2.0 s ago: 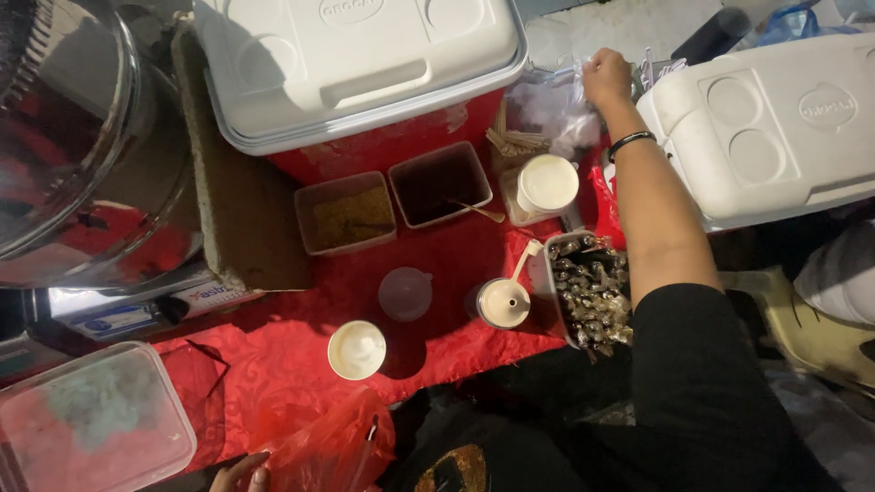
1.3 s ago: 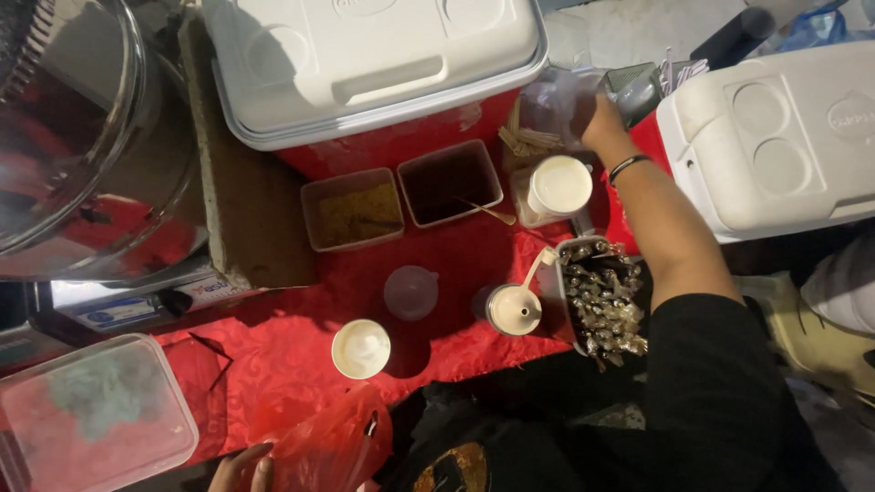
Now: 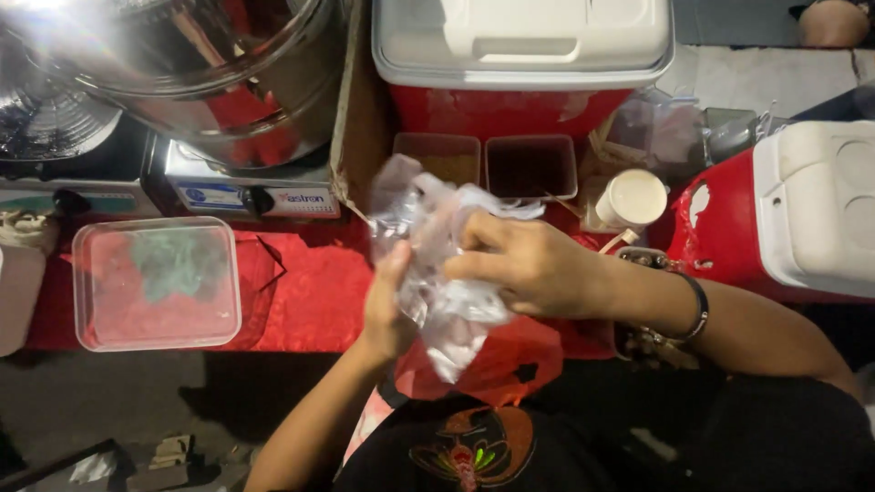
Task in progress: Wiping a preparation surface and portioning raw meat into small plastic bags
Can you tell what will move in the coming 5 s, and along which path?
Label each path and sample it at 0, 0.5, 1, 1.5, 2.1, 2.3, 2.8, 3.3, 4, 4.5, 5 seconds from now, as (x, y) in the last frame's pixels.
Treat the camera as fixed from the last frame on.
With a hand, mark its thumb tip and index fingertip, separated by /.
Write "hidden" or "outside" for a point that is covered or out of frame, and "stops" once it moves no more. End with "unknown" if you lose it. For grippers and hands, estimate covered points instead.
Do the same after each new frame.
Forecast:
red plastic bag: (492, 362) (378, 340) (381, 348) (353, 372) outside outside outside outside outside outside outside
clear plastic glove: (431, 260) (242, 286) (267, 357) (279, 337) outside outside (57, 441) outside outside outside outside
bunch of clear plastic gloves: (462, 280) (691, 92) (658, 132) hidden hidden hidden hidden hidden hidden hidden hidden
left hand: (386, 235)/(423, 224) (339, 228)/(355, 214) (312, 268)/(312, 241) (219, 350)/(270, 308) outside outside (10, 467)/(54, 470) outside outside outside outside
right hand: (471, 283)/(439, 271) (731, 83)/(730, 73) (666, 134)/(669, 135) unknown

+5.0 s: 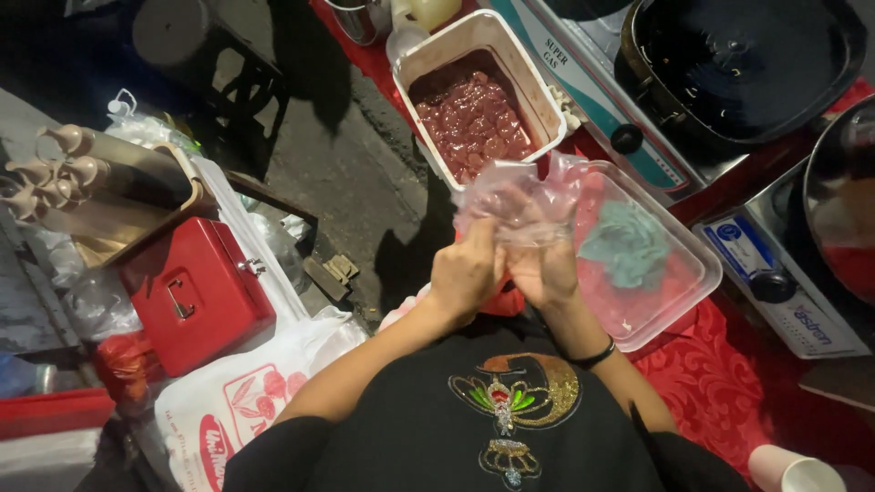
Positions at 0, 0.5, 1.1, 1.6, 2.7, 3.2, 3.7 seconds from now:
red plastic bag: (503, 298) (516, 273) (514, 299) (500, 297) (415, 170) (411, 162) (393, 146)
clear plastic glove: (517, 205) (552, 215) (545, 241) (612, 241) hidden hidden hidden
left hand: (499, 248)/(500, 228) (542, 303)/(536, 308) (552, 355)/(561, 347) (470, 328)/(477, 277) (423, 135)/(418, 145) (423, 127)/(415, 138) (374, 142)/(386, 129)
right hand: (575, 201)/(510, 185) (622, 186)/(578, 151) (586, 185)/(532, 153) (621, 179)/(617, 217) (458, 80)/(473, 89) (422, 78)/(421, 93) (445, 76)/(429, 87)

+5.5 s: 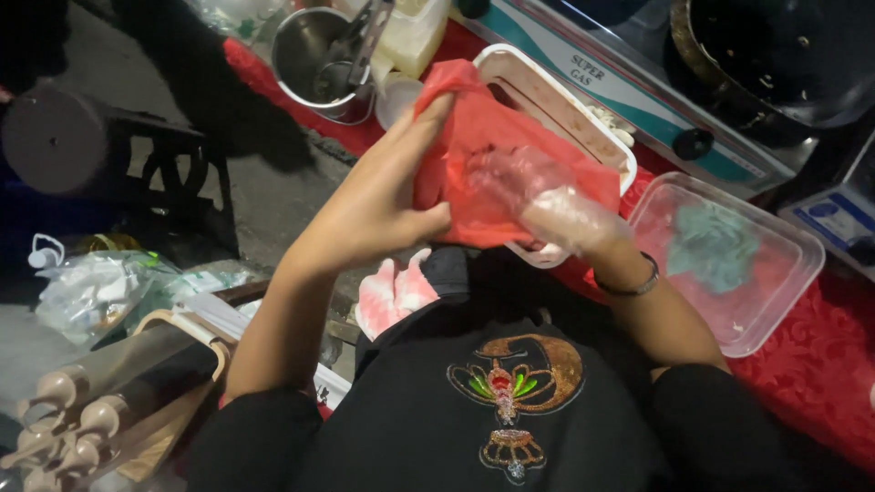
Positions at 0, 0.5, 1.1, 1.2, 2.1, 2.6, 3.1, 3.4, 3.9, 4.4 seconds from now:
red plastic bag: (492, 157) (400, 182) (387, 204) (381, 205) (356, 203) (358, 195) (390, 181) (402, 176) (406, 172) (403, 189)
handful of raw meat pieces: (492, 171) (446, 188) (387, 210) (376, 212) (347, 215) (350, 209) (377, 196) (391, 199) hidden hidden
left hand: (448, 204)/(454, 95) (383, 229)/(373, 132) (358, 245)/(343, 166) (356, 245)/(339, 168) (345, 251)/(310, 174) (350, 242)/(316, 164) (377, 226)/(353, 139) (393, 217)/(371, 132) (417, 214)/(401, 120) (392, 227)/(378, 141)
right hand: (525, 180)/(485, 148) (454, 164)/(408, 168) (534, 158)/(542, 153) (521, 164)/(541, 157) (443, 177)/(445, 150) (468, 166)/(467, 153) (517, 144)/(521, 137) (540, 144)/(543, 133) (423, 189)/(421, 176) (419, 182)/(400, 165)

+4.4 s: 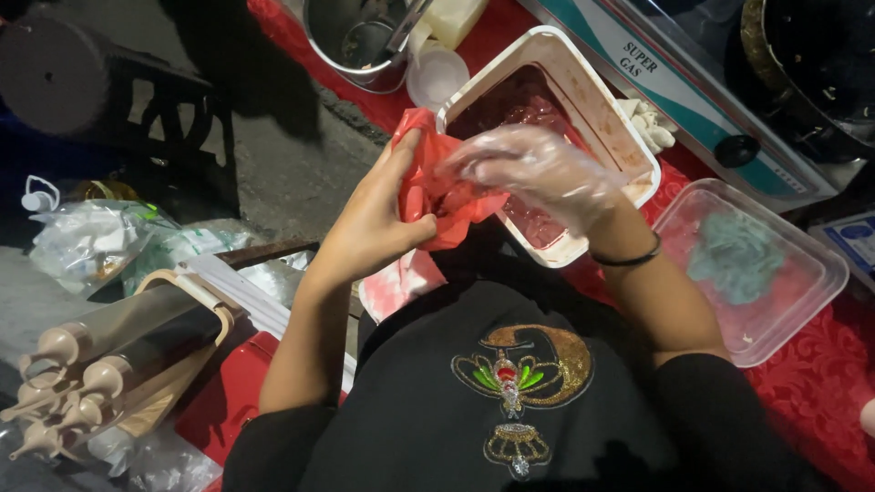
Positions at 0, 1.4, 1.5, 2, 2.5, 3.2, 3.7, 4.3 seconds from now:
red plastic bag: (444, 184) (443, 175) (443, 173) (441, 168) (452, 167) (437, 165) (447, 173) (450, 175)
left hand: (429, 225)/(421, 129) (426, 211)/(411, 117) (427, 211)/(413, 114) (428, 203)/(415, 110) (441, 203)/(429, 112) (444, 207)/(441, 108) (434, 205)/(430, 120) (438, 208)/(435, 119)
right hand: (465, 180)/(444, 159) (491, 194)/(492, 171) (495, 187)/(488, 174) (526, 161)/(517, 139) (554, 141)/(572, 120) (430, 183)/(423, 167) (553, 123)/(535, 97) (467, 128)/(474, 118)

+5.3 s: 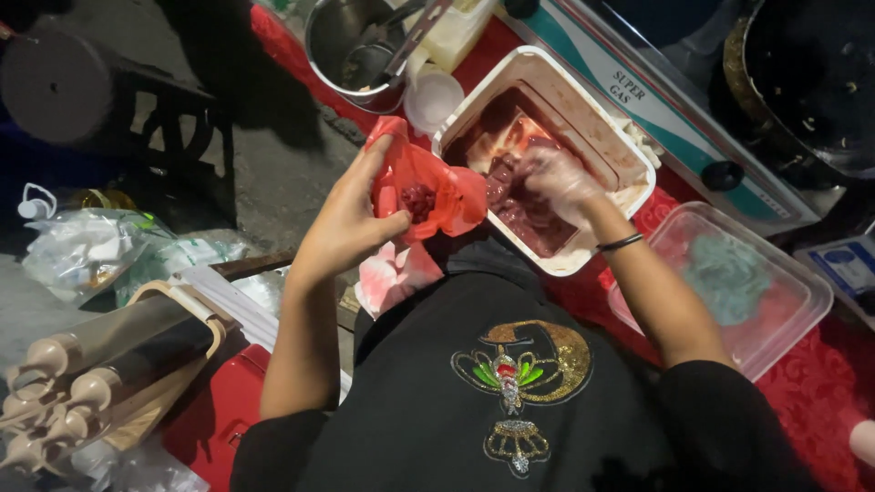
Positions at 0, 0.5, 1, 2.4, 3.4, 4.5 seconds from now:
red plastic bag: (427, 184) (436, 188) (426, 183) (446, 199) (438, 185) (423, 188)
handful of raw meat pieces: (417, 201) (424, 199) hidden (432, 210) (430, 197) hidden
left hand: (402, 219)/(391, 137) (421, 218)/(411, 136) (432, 224)/(428, 128) (430, 233)/(426, 145) (424, 215)/(415, 133) (427, 223)/(421, 139)
right hand: (527, 197)/(517, 174) (562, 178)/(564, 156) (425, 214)/(412, 179) (505, 239)/(502, 167) (563, 203)/(565, 189) (466, 202)/(434, 184)

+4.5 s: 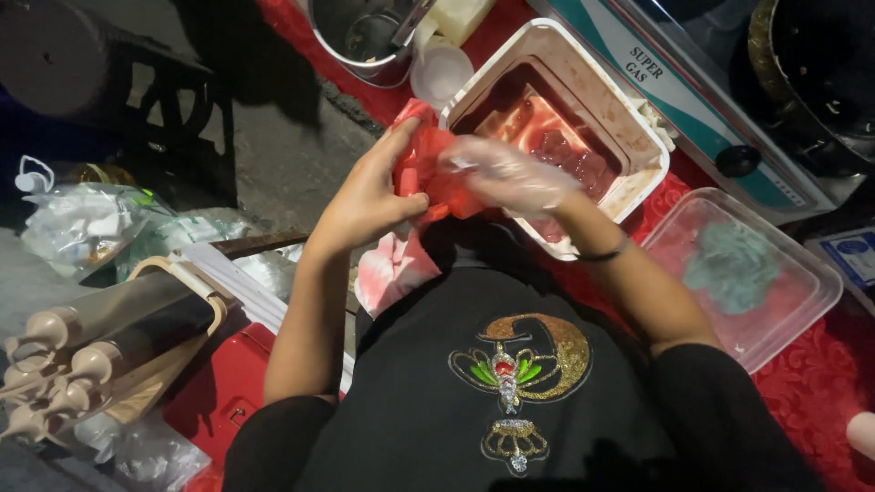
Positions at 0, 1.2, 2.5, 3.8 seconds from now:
red plastic bag: (427, 167) (427, 169) (441, 182) (434, 170)
right hand: (471, 182)/(438, 163) (495, 192)/(459, 147) (555, 187)/(555, 160) (514, 175)/(461, 146)

